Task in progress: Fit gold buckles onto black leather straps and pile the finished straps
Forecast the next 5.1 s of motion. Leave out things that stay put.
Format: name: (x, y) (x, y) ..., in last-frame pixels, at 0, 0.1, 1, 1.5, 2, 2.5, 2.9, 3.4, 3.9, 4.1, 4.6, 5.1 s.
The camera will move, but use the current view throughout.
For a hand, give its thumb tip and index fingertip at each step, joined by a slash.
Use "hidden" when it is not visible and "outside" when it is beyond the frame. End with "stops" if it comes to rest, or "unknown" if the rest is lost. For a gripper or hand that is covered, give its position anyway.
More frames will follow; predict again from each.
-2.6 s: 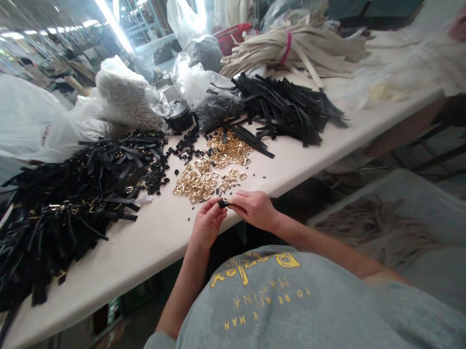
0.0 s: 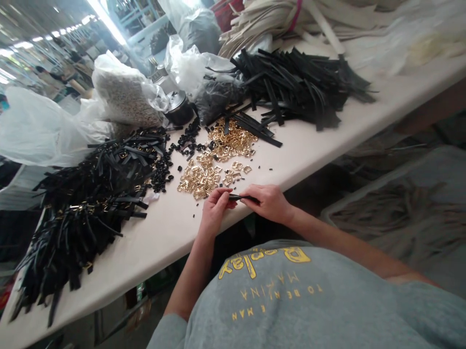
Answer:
black leather strap: (242, 198) (246, 192) (260, 183) (256, 184) (253, 191) (246, 193) (249, 208) (245, 211) (239, 210) (237, 207) (233, 198) (234, 195)
gold buckle: hidden hidden (237, 173) (244, 181) (243, 188) (242, 193) (239, 199) (238, 203) (234, 201) (233, 200) (235, 199) (238, 197)
small black keeper loop: (235, 198) (238, 192) (255, 181) (254, 183) hidden hidden hidden hidden hidden hidden hidden hidden
left hand: (229, 192)/(231, 191) (232, 187)/(232, 187) (241, 174)/(238, 173) (248, 184)/(239, 185) (245, 188)/(241, 188) (240, 193)/(231, 189) (237, 198)/(231, 192) (238, 201)/(233, 196) (233, 199)/(228, 195) (232, 198)/(228, 195) (235, 198)/(228, 196) (238, 199)/(232, 196)
right hand: (243, 198)/(242, 199) (248, 193)/(246, 196) (261, 186)/(259, 187) (254, 186)/(256, 189) (252, 192)/(248, 192) (247, 198)/(242, 196) (241, 197)/(241, 207) (242, 207)/(245, 213) (234, 208)/(238, 213) (234, 211)/(237, 213) (233, 201)/(241, 210) (236, 195)/(246, 208)

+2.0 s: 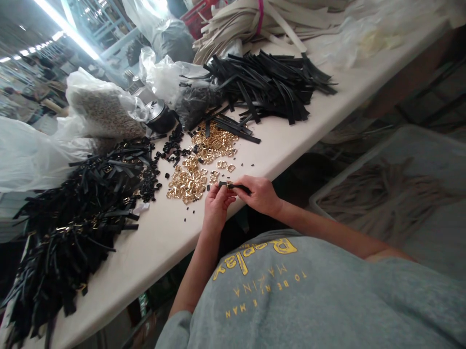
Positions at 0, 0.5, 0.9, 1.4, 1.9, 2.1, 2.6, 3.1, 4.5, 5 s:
black leather strap: (236, 187) (230, 190) (233, 204) (230, 208) (224, 207) (222, 205) (217, 196) (219, 194) (221, 197) (224, 196)
gold buckle: (226, 186) (226, 190) (223, 197) (223, 200) (219, 200) (217, 199) (220, 197) (223, 195) (223, 198) (225, 193)
left hand: (227, 186)/(225, 186) (223, 191)/(215, 188) (220, 196)/(216, 192) (222, 198)/(218, 195) (217, 197)/(214, 195) (216, 196)/(214, 195) (219, 196)/(213, 195) (222, 197)/(218, 195) (220, 197)/(219, 197) (221, 201)/(225, 192)
right hand: (235, 189)/(232, 189) (231, 195)/(227, 194) (223, 194)/(227, 204) (226, 204)/(230, 209) (219, 206)/(225, 210) (219, 209)/(223, 210) (217, 199)/(227, 207) (219, 193)/(232, 205) (226, 201)/(230, 204) (226, 197)/(233, 200)

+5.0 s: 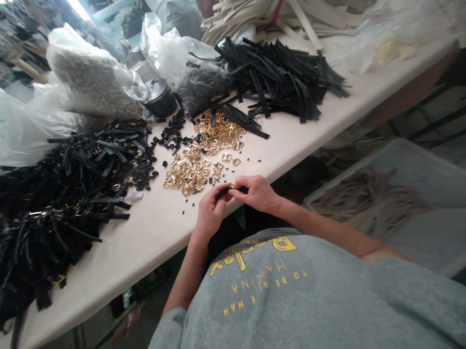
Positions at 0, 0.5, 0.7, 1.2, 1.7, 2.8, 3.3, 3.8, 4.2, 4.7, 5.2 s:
black leather strap: (229, 190) (233, 194) (230, 192) (222, 179) (218, 165) (198, 168) (196, 174) (196, 180) (198, 171) stops
gold buckle: (231, 187) (229, 195) (225, 194) (220, 181) (219, 175) (216, 178) (216, 176) (217, 181) (220, 177) (220, 175) (215, 179)
small black keeper loop: hidden hidden hidden (223, 175) (217, 160) (207, 174) (205, 176) (206, 180) (209, 173) stops
small black keeper loop: hidden hidden hidden hidden hidden hidden hidden hidden (155, 172) (163, 163) (205, 179)
left hand: (226, 196)/(230, 186) (228, 198)/(230, 191) (225, 196)/(223, 194) (221, 183)/(220, 185) (219, 178)/(219, 179) (215, 177)/(210, 177) (214, 177)/(206, 173) (217, 182)/(214, 177) (163, 174)/(162, 170) (162, 170)/(162, 167) (205, 181)/(200, 178)
right hand: (232, 192)/(238, 195) (230, 196)/(239, 198) (227, 194)/(239, 195) (216, 164)/(222, 167) (215, 182)/(216, 180) (215, 184)/(218, 186) (215, 181)/(213, 180) (216, 180)/(217, 181) (218, 175)/(220, 177) (218, 174)/(219, 175) (215, 179)/(217, 179)

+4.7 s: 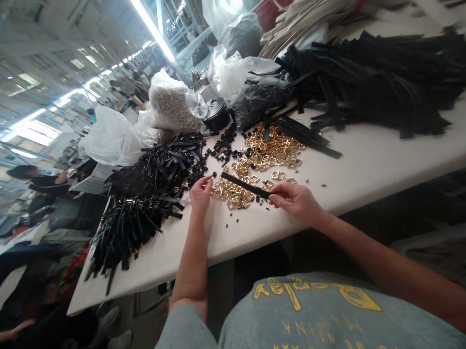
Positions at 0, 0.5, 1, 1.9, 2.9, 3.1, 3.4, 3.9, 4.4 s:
black leather strap: (249, 187) (249, 188) (255, 193) (255, 198) (254, 195) (262, 202) (255, 197) (255, 189) (249, 191)
small black keeper loop: (213, 175) (253, 200) (257, 206) (262, 207) hidden hidden hidden hidden hidden
left hand: (212, 182)/(212, 178) (254, 202)/(248, 197) (259, 206)/(253, 202) (260, 209)/(258, 205) (266, 208)/(263, 202) (267, 208)/(266, 202) (270, 208)/(270, 203) (273, 208)/(275, 203) (265, 205)/(268, 202)
right hand: (269, 197)/(269, 197) (265, 202)/(267, 201) (265, 208)/(267, 208) (269, 208)/(273, 211) (272, 205)/(261, 200) (274, 204)/(259, 195) (276, 199)/(263, 187) (274, 195)/(264, 185) (272, 200)/(260, 184)

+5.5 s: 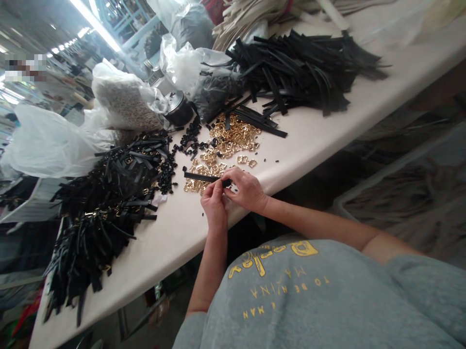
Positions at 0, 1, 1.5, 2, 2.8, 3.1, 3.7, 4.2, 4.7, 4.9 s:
black leather strap: (209, 179) (210, 177) (209, 185) (208, 184) (211, 185) (211, 185) (129, 219) hidden hidden hidden
black leather strap: (266, 127) (266, 127) (266, 127) (266, 127) (266, 127) (266, 127) (266, 127) (266, 127) (261, 122) (258, 121)
left hand: (220, 182)/(222, 181) (220, 185)/(221, 183) (221, 187)/(219, 188) (229, 188)/(222, 187) (225, 187)/(222, 186) (228, 187)/(226, 186) (131, 209)/(134, 214) (113, 215)/(115, 212) (211, 197)/(209, 192) (214, 199)/(212, 195)
right hand: (226, 187)/(223, 181) (231, 185)/(230, 187) (233, 187)/(234, 190) (233, 188)/(235, 190) (231, 189)/(232, 191) (229, 192)/(232, 193) (232, 187)/(228, 185) (230, 183)/(229, 185) (274, 133)/(275, 130) (277, 132)/(276, 132)

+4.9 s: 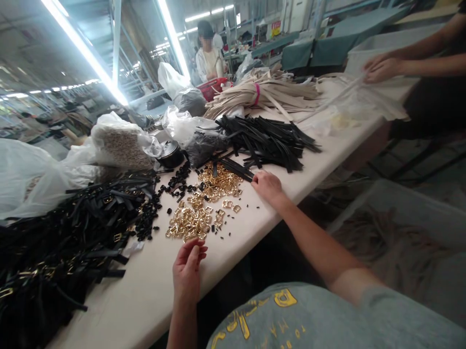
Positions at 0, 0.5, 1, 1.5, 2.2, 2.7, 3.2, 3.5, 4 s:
black leather strap: (240, 173) (223, 206) (223, 244) (226, 250) (228, 245) (226, 248) (222, 247) (238, 223) (240, 221)
left hand: (198, 247)/(196, 241) (206, 246)/(204, 235) (195, 249)/(190, 238) (209, 248)/(205, 236) (214, 257)/(216, 255) (210, 248)/(213, 255) (218, 244)/(223, 252) (200, 228)/(203, 229) (170, 212)/(171, 209)
right hand: (255, 182)/(254, 182) (240, 205)/(241, 209) (239, 242)/(239, 244) (224, 257)/(222, 255) (229, 248)/(231, 251) (226, 254)/(223, 250) (227, 246)/(227, 250) (235, 226)/(236, 230) (239, 222)/(239, 225)

